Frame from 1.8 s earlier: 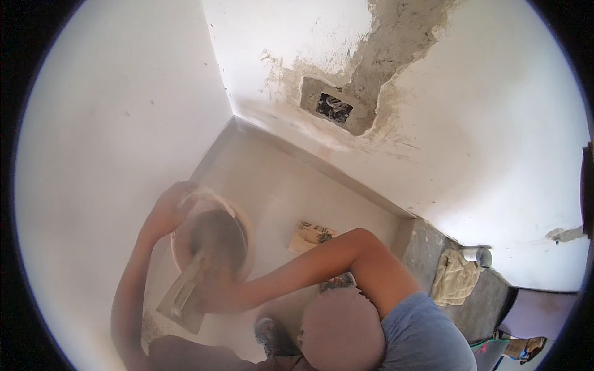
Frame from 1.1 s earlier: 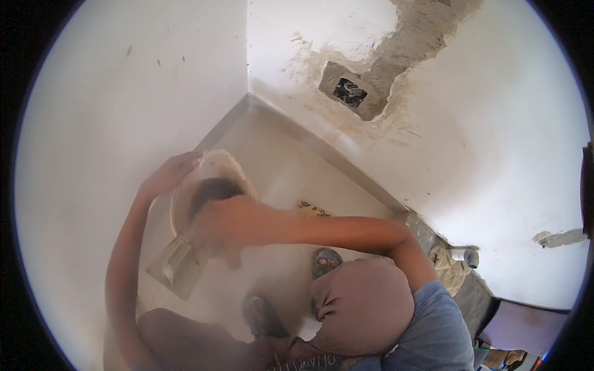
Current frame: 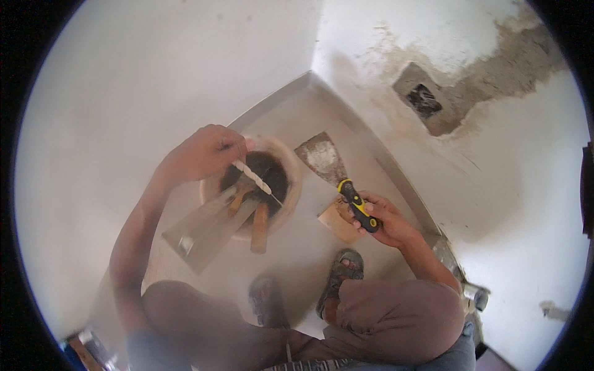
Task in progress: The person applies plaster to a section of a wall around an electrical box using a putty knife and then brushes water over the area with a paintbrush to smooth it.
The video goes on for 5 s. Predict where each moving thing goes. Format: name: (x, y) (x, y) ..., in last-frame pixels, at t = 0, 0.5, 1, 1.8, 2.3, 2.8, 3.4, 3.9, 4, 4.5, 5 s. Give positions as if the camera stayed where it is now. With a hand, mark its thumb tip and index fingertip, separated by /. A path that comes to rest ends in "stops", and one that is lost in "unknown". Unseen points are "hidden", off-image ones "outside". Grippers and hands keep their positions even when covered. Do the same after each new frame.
putty knife with black and yellow handle: (340, 180) (317, 198) (311, 196) (429, 170) (415, 160) (418, 166) (413, 163) (410, 152) (413, 158) (404, 144) (402, 143)
left hand: (251, 145)/(239, 155) (209, 220)/(206, 211) (204, 215)/(205, 210) (270, 251)/(272, 235) (398, 140)/(400, 153) (413, 142)/(419, 154) (403, 135)/(411, 145) (402, 130)/(410, 143) (402, 134)/(410, 147) (395, 125)/(405, 139) (391, 124)/(403, 138)
right hand: (365, 204)/(351, 197) (336, 215)/(326, 197) (330, 201)/(318, 200) (436, 183)/(433, 165) (421, 171)/(418, 153) (428, 176)/(422, 160) (421, 168)/(414, 153) (420, 163)/(412, 147) (421, 166)/(413, 151) (416, 156)/(408, 141) (411, 155)/(404, 140)

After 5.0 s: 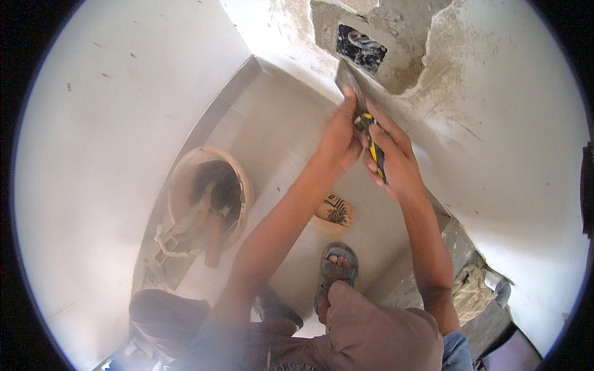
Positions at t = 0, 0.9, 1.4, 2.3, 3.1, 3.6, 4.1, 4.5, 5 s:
putty knife with black and yellow handle: (364, 115) (356, 116) (343, 105) (350, 116) (359, 113) (357, 117) (362, 121) (358, 115) (357, 110)
left hand: (346, 92)/(368, 106) (335, 87)/(362, 105) (326, 84)/(352, 99) (333, 89)/(354, 106) (341, 84)/(364, 98) (342, 85)/(362, 100) (340, 84)/(367, 98) (340, 86)/(368, 99) (332, 73)/(362, 83)
right hand: (374, 131)/(366, 109) (360, 124)/(353, 102) (356, 121)/(350, 100) (358, 126)/(351, 102) (366, 127)/(360, 102) (365, 128)/(359, 103) (367, 131)/(362, 107) (365, 130)/(361, 106) (357, 118)/(353, 93)

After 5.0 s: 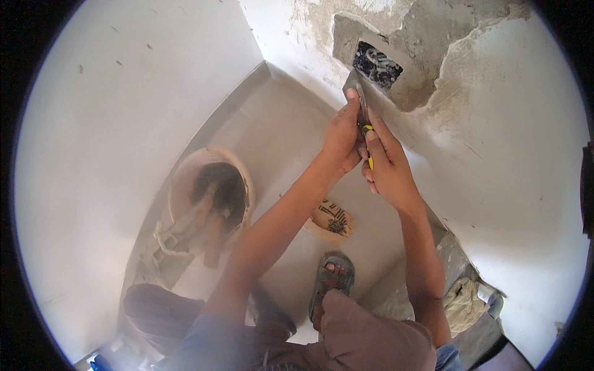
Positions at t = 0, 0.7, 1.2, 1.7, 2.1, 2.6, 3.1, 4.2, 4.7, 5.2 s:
putty knife with black and yellow handle: (365, 122) (357, 102) (359, 95) (342, 76) (353, 77) (334, 88) (355, 200) (406, 145) (411, 139) (417, 148)
left hand: (343, 84)/(371, 95) (341, 72)/(368, 89) (342, 65)/(369, 81) (333, 65)/(361, 80) (338, 57)/(366, 75) (324, 70)/(351, 79) (372, 92)/(342, 56) (405, 136)/(407, 149) (410, 130)/(408, 145) (419, 134)/(414, 150)
right hand: (365, 129)/(362, 105) (360, 116)/(359, 91) (366, 114)/(363, 87) (357, 92)/(349, 72) (363, 94)/(350, 72) (347, 104)/(339, 83) (359, 205)/(357, 191) (411, 160)/(401, 140) (416, 155)/(400, 141) (421, 162)/(406, 144)

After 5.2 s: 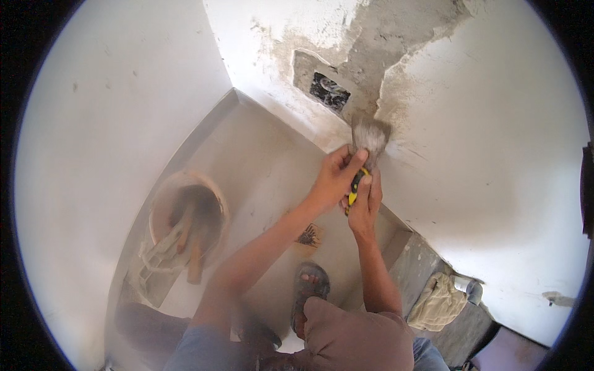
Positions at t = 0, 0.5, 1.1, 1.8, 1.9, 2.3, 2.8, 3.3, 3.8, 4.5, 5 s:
putty knife with black and yellow handle: (366, 160) (369, 161) (392, 150) (384, 163) (393, 159) (378, 165) (377, 165) (371, 167) (381, 172) (378, 159) (377, 165)
left hand: (366, 147)/(363, 161) (366, 151)/(363, 166) (392, 144)/(389, 151) (405, 167)/(390, 170) (409, 168)/(392, 169) (396, 169)/(379, 177) (391, 173)/(379, 175) (389, 173)/(373, 177) (400, 169)/(393, 188) (398, 155)/(394, 177) (394, 156)/(388, 178)
right hand: (370, 170)/(357, 157) (373, 175)/(357, 164) (387, 169)/(381, 153) (385, 181)/(383, 170) (386, 179)/(384, 166) (376, 184)/(377, 169) (370, 185)/(371, 168) (368, 184)/(368, 172) (389, 200)/(386, 178) (392, 188)/(388, 168) (386, 187)/(383, 169)

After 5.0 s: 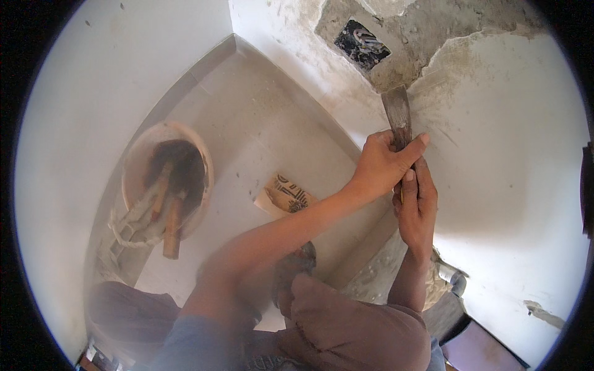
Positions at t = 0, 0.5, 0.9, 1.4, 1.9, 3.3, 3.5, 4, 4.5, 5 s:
putty knife with black and yellow handle: (402, 139) (394, 123) (394, 139) (404, 129) (422, 119) (409, 84) (406, 83) (403, 71) (411, 148) (453, 137)
left hand: (423, 134)/(410, 156) (420, 126)/(402, 145) (418, 133)/(398, 150) (419, 128)/(404, 144) (423, 101)/(416, 119) (407, 65)/(409, 96) (405, 61)/(409, 100) (392, 54)/(402, 84) (407, 127)/(412, 145) (453, 120)/(447, 134)
right hand: (409, 166)/(405, 145) (402, 153)/(395, 135) (400, 162)/(394, 142) (412, 162)/(403, 137) (427, 154)/(424, 119) (412, 114)/(409, 82) (407, 115)/(409, 83) (410, 104)/(399, 70) (424, 182)/(413, 143) (441, 172)/(445, 135)

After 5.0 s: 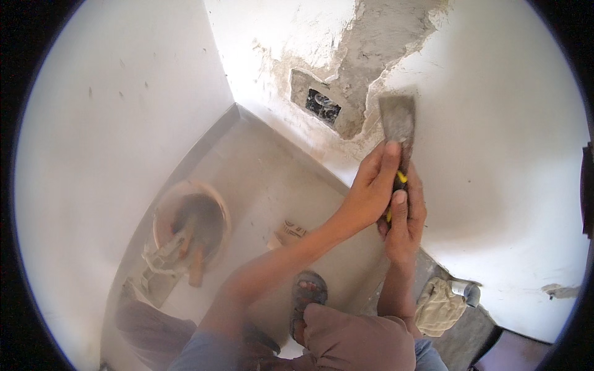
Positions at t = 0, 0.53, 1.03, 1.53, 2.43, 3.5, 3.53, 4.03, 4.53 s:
putty knife with black and yellow handle: (402, 158) (400, 143) (399, 143) (401, 149) (383, 141) (356, 222) (357, 220) (349, 228) (343, 216)
left hand: (392, 145)/(400, 157) (420, 142)/(411, 150) (420, 137)/(412, 146) (418, 145)/(411, 152) (402, 134)/(380, 138) (323, 138)/(322, 93) (323, 137)/(321, 92) (350, 132)/(351, 114) (109, 250)/(114, 241)
right hand: (396, 189)/(398, 158) (405, 174)/(401, 152) (407, 175)/(400, 157) (404, 182)/(400, 164) (388, 160)/(382, 141) (355, 233)/(350, 226) (356, 231)/(350, 224) (351, 233)/(356, 224) (348, 226)/(354, 217)

